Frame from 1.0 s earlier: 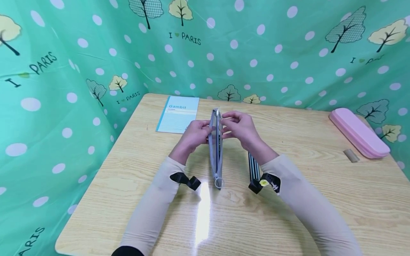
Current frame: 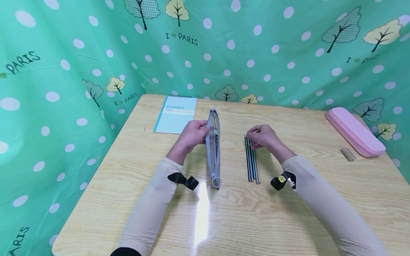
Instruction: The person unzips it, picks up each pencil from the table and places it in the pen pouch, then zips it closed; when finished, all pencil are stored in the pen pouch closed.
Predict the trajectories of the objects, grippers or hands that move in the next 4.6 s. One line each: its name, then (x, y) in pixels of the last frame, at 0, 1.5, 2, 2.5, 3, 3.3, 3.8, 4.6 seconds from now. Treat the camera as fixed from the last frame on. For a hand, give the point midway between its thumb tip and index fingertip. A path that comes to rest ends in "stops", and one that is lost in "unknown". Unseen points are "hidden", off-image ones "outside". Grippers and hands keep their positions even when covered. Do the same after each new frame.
yellow pencil: (258, 161) (260, 159) (260, 159) (253, 155) (240, 149) (231, 146) (219, 140) (214, 140)
right hand: (246, 135) (255, 145) (256, 143) (250, 139) (238, 131) (229, 127) (219, 120) (219, 118)

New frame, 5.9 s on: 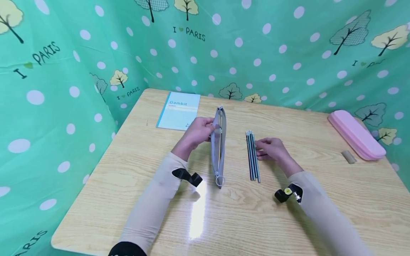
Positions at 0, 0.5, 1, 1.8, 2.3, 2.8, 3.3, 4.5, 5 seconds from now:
light blue pencil: (256, 158) (257, 159) (258, 160) (258, 158) (255, 151) (243, 141) (224, 134) hidden hidden
right hand: (254, 143) (254, 147) (254, 147) (255, 145) (253, 138) (242, 126) (225, 119) (252, 133) (251, 146)

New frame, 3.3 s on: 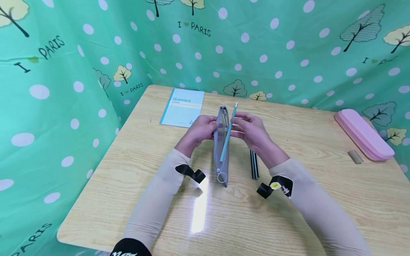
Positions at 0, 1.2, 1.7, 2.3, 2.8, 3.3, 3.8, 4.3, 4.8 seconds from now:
black pencil: (256, 161) (256, 161) (257, 154) (260, 156) (260, 155) (253, 146) (240, 141) (228, 137) (225, 137)
right hand: (230, 117) (257, 131) (256, 144) (256, 146) (257, 144) (249, 135) (238, 128) (228, 124) (226, 123)

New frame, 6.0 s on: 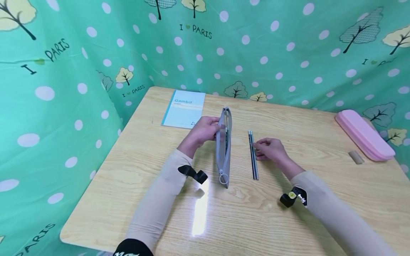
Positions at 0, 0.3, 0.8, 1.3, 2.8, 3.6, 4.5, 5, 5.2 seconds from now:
light blue pencil: (255, 156) (253, 155) (257, 159) (261, 157) (227, 134) hidden hidden hidden hidden
right hand: (253, 144) (253, 146) (253, 149) (254, 145) (230, 122) (245, 119) (250, 141) (248, 145) (249, 146)

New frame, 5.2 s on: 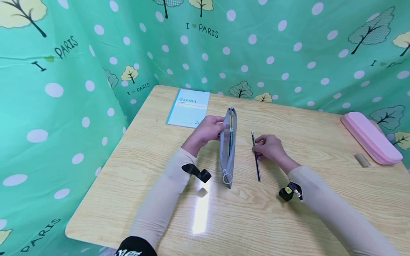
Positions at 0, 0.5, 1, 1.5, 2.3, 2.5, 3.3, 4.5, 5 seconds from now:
gray mesh zipper pouch: (228, 147) (228, 147) (228, 147) (229, 147) (228, 147) (228, 148) (229, 147) (236, 143) (245, 133)
black pencil: (256, 156) (255, 150) (246, 143) (238, 137) (233, 135) (233, 136) hidden hidden hidden
left hand: (226, 123) (226, 122) (226, 122) (226, 123) (227, 122) (227, 122) (227, 123) (232, 125) (240, 132)
right hand: (253, 146) (251, 138) (243, 129) (236, 123) (234, 122) (234, 122) (238, 149) (228, 164) (241, 138)

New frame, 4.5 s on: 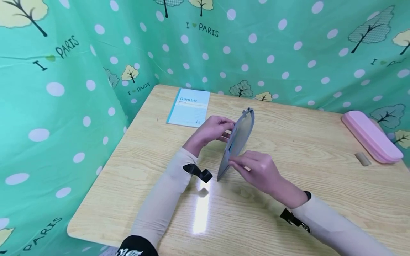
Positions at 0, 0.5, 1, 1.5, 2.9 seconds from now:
gray mesh zipper pouch: (236, 142) (246, 132) (251, 132) (249, 132) (248, 144)
left hand: (233, 124) (240, 131) (244, 135) (241, 128) (221, 123)
right hand: (228, 163) (242, 137) (245, 129) (251, 127) (290, 140)

